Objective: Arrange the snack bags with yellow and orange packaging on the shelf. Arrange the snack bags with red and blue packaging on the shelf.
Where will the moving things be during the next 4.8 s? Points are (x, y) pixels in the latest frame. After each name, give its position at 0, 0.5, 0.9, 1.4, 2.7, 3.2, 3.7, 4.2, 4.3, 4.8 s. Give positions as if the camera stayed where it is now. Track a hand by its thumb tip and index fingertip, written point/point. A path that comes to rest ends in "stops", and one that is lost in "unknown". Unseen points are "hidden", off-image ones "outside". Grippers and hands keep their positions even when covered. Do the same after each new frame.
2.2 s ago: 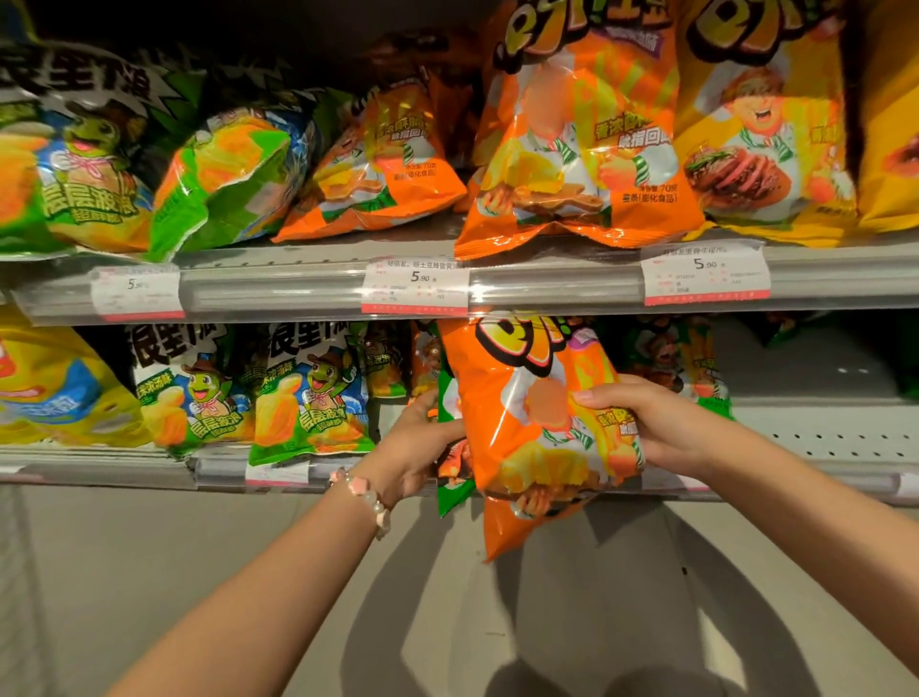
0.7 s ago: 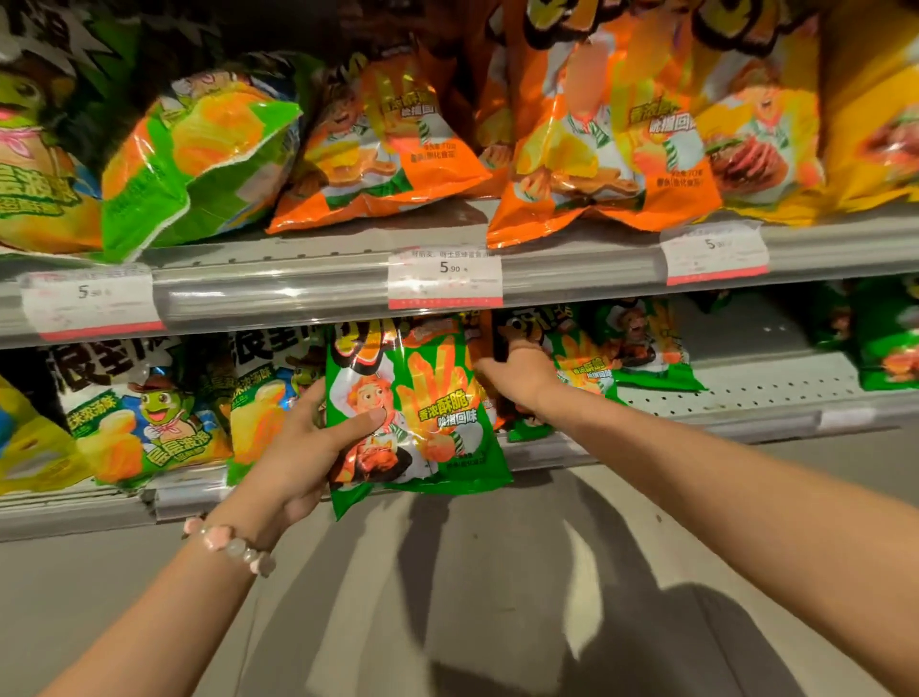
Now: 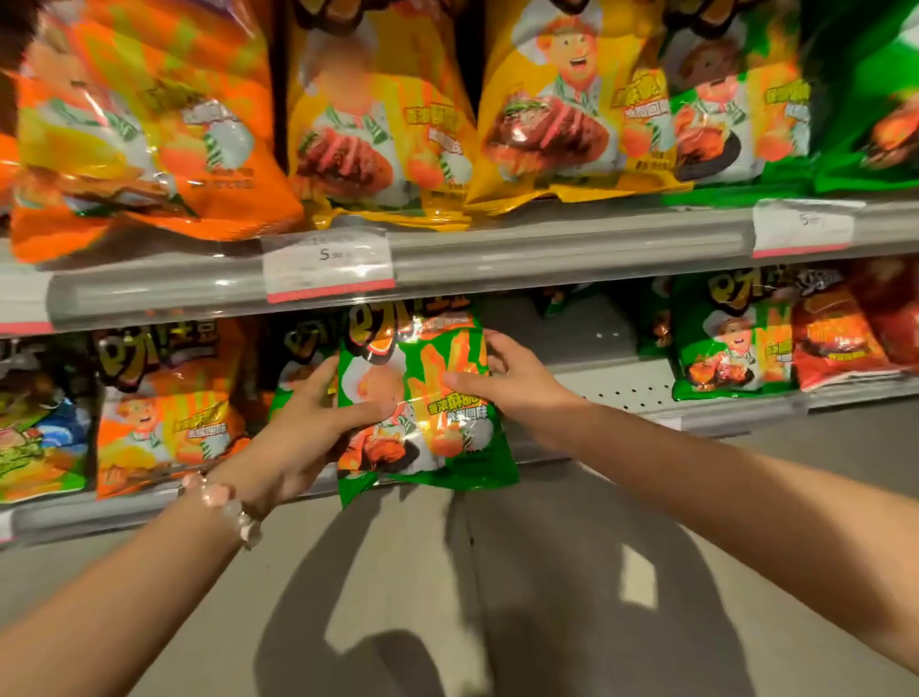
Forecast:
green potato sticks bag: (421, 400) (579, 377) (607, 382) (579, 362) stops
red Lay's chip bag: (890, 309) (890, 309) (890, 309) (890, 309) outside outside outside outside outside outside
left hand: (396, 410)/(387, 361) (606, 344)/(554, 346) (593, 362)/(579, 337) (581, 354)/(569, 326) (914, 322)/(881, 320) outside outside outside outside outside
right hand: (444, 381)/(457, 343) (609, 335)/(611, 332) (642, 373)/(631, 329) (612, 369)/(624, 323) outside outside outside outside outside outside

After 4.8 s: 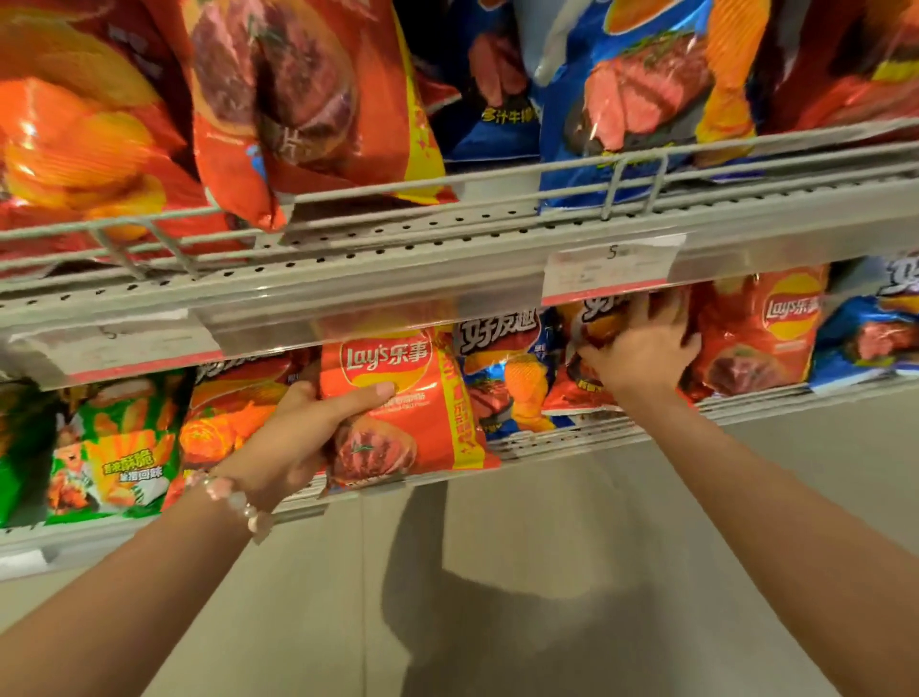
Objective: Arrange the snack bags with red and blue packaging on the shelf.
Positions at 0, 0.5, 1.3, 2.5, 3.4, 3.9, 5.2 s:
red Lay's chip bag: (399, 402) (350, 415) (135, 495) (412, 441) (644, 386) (675, 377) (578, 396)
red kimchi chip bag: (610, 352) (598, 352) (362, 406) hidden (382, 391) stops
blue steak chip bag: (869, 323) (869, 323) (869, 323) (869, 323) (869, 323) (869, 323) (787, 368)
left hand: (389, 393)/(382, 373) (331, 388)/(336, 378) (112, 505)/(154, 452) (411, 469)/(400, 409) (671, 395)/(600, 354) (681, 394)/(628, 344) (592, 400)/(545, 354)
right hand: (573, 337)/(641, 285) (587, 315)/(643, 273) (329, 381)/(393, 330) (449, 363)/(461, 326) (658, 351)/(649, 320) (756, 330)/(767, 294) (769, 407)/(849, 339)

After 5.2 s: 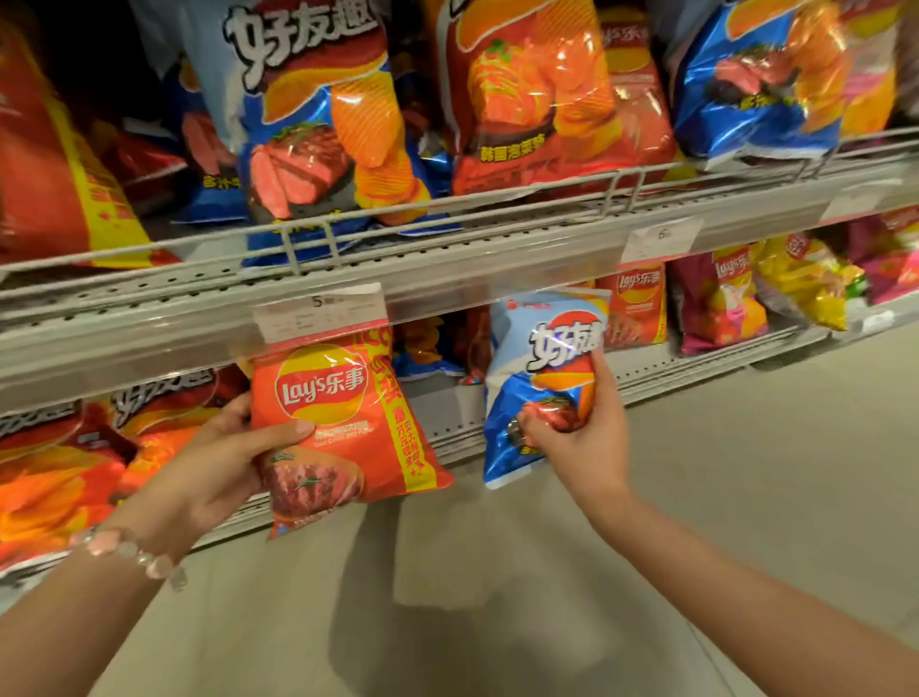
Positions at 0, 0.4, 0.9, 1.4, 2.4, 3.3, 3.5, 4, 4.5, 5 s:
red Lay's chip bag: (337, 428) (284, 449) (313, 450) (472, 427) (665, 313) (651, 326) (650, 334) stops
blue steak chip bag: (543, 381) (428, 385) (417, 370) (422, 377) (431, 392) stops
large blue steak chip bag: (754, 72) (754, 72) (754, 72) (754, 72) (754, 72) (754, 72) (754, 72) (754, 72) (738, 79) (773, 44)
left hand: (320, 433)/(317, 391) (219, 479)/(265, 408) (309, 480)/(288, 426) (487, 455)/(443, 404) (572, 264)/(632, 171) (557, 258)/(618, 177) (558, 265)/(616, 179) (712, 129)/(684, 112) (780, 121)/(723, 39) outside
right hand: (521, 417)/(587, 352) (407, 386)/(462, 317) (395, 388)/(443, 339) (477, 432)/(488, 358) (671, 305)/(701, 270) (659, 318)/(694, 287) (676, 312)/(716, 265) (774, 54)/(777, 8) (771, 51)/outside outside

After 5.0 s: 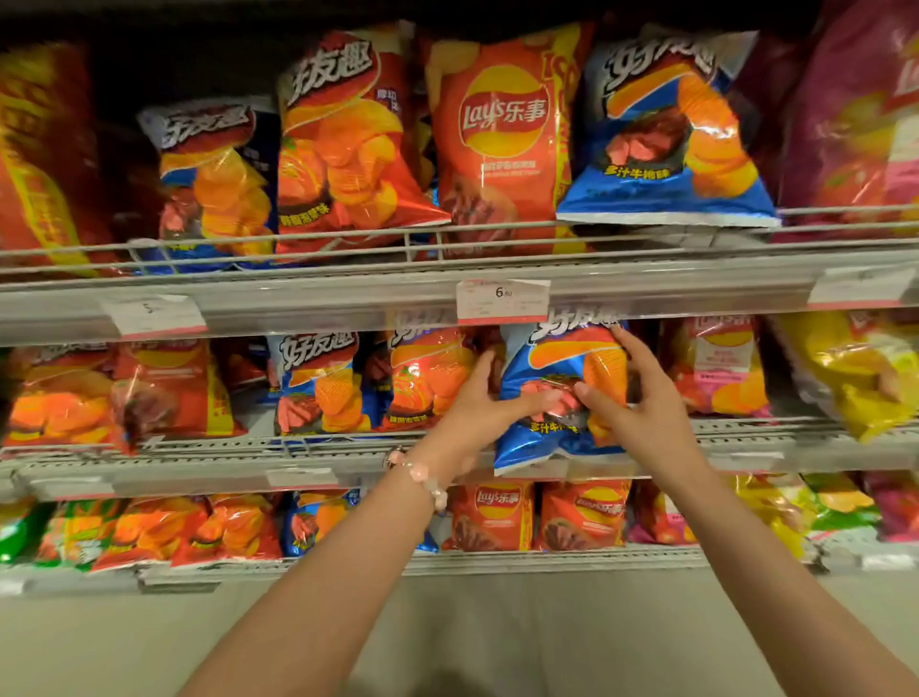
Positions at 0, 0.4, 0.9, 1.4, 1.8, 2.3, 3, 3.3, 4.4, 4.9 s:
large blue steak chip bag: (563, 388) (483, 417) (509, 421) (544, 415) (566, 407) (521, 400) (421, 378) (415, 378) stops
large red kimchi chip bag: (428, 374) (428, 374) (428, 374) (430, 373) (408, 377) (314, 399) (175, 414) (193, 403) (245, 403) (249, 395)
large red Lay's chip bag: (172, 388) (172, 388) (172, 388) (172, 388) (172, 388) (172, 388) (172, 388) (172, 388) (190, 376) (180, 380)
left hand: (558, 400)/(526, 350) (456, 450)/(443, 389) (407, 380)/(378, 362) (460, 401)/(387, 347) (421, 392)/(364, 339) (318, 431)/(280, 358) (188, 456)/(131, 379) (202, 435)/(142, 359) (157, 399)/(105, 361) (129, 393)/(111, 365)
right hand: (572, 386)/(607, 326) (488, 397)/(521, 335) (522, 409)/(527, 380) (554, 402)/(563, 369) (578, 388)/(586, 357) (526, 377)/(541, 348) (427, 357)/(443, 348) (406, 359)/(464, 358) (234, 393)/(293, 341) (237, 386)/(295, 332)

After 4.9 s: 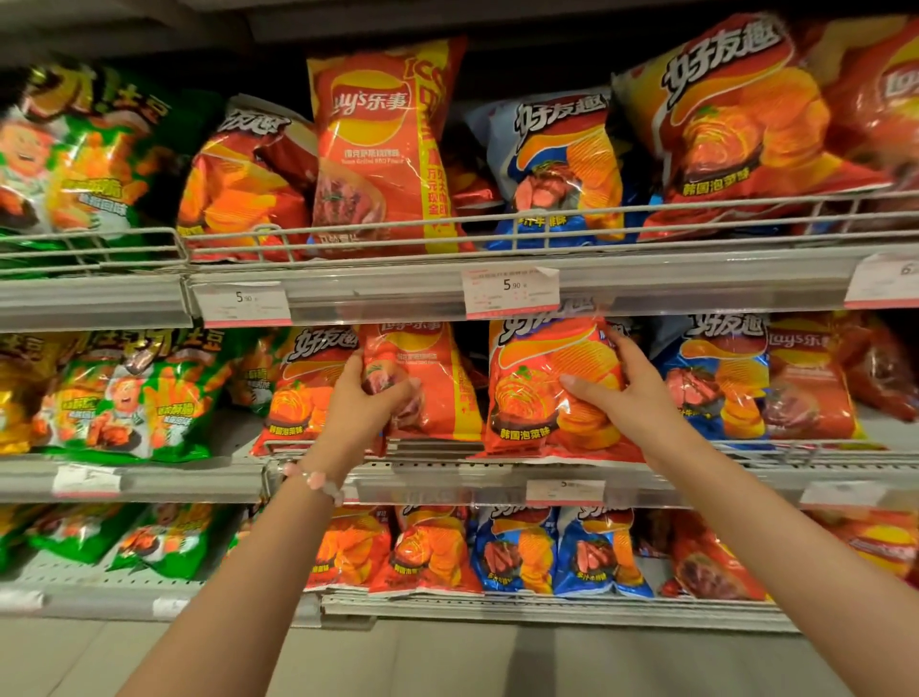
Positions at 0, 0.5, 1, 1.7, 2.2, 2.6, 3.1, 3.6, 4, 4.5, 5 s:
large red kimchi chip bag: (557, 388) (484, 381) (462, 379) (476, 386) stops
large red Lay's chip bag: (419, 382) (331, 409) (370, 418) (580, 419) (811, 406) outside (895, 391) (914, 381) outside stops
left hand: (425, 383)/(387, 358) (324, 431)/(301, 368) (357, 448)/(333, 385) (607, 466)/(552, 374) (894, 468)/(736, 343) (752, 461)/(780, 366) (746, 528)/(720, 419) (797, 447)/(796, 375) outside (892, 250)/outside (885, 254)/outside
right hand: (561, 375)/(599, 324) (485, 365)/(526, 336) (447, 385)/(471, 376) (603, 395)/(621, 345) (851, 374)/(867, 341) outside outside outside outside outside outside

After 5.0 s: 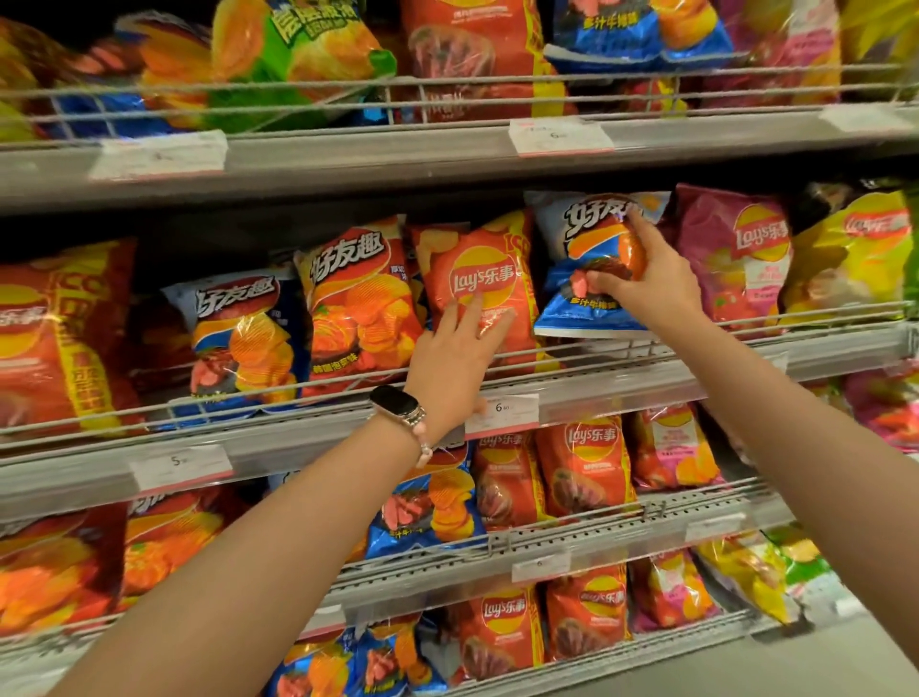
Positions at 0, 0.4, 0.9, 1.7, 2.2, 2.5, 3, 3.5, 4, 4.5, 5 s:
large blue steak chip bag: (596, 266) (558, 265) (366, 317) (246, 355) (183, 360) (250, 328) (335, 304) (324, 342) (323, 392) (450, 375) (450, 375)
large red kimchi chip bag: (359, 306) (359, 306) (360, 303) (362, 298) (363, 264) (425, 277) (454, 280) (414, 286) (385, 281) (254, 321) (176, 325)
left hand: (485, 397)/(509, 298) (481, 359)/(475, 270) (368, 293)/(383, 300) (224, 351)/(215, 336) (151, 352)/(156, 360) (219, 317)/(211, 333) (340, 276)/(307, 289) (352, 333)/(293, 262) (320, 335)/(286, 291) (108, 371)/outside (26, 345)/outside
right hand: (586, 272)/(632, 209) (553, 278)/(602, 195) (349, 337)/(387, 224) (338, 318)/(410, 259) (345, 251)/(395, 224) (405, 277)/(450, 219) (452, 284)/(492, 225) (403, 293)/(460, 241) (370, 262)/(436, 229) (208, 331)/(326, 296) (116, 323)/(244, 298)

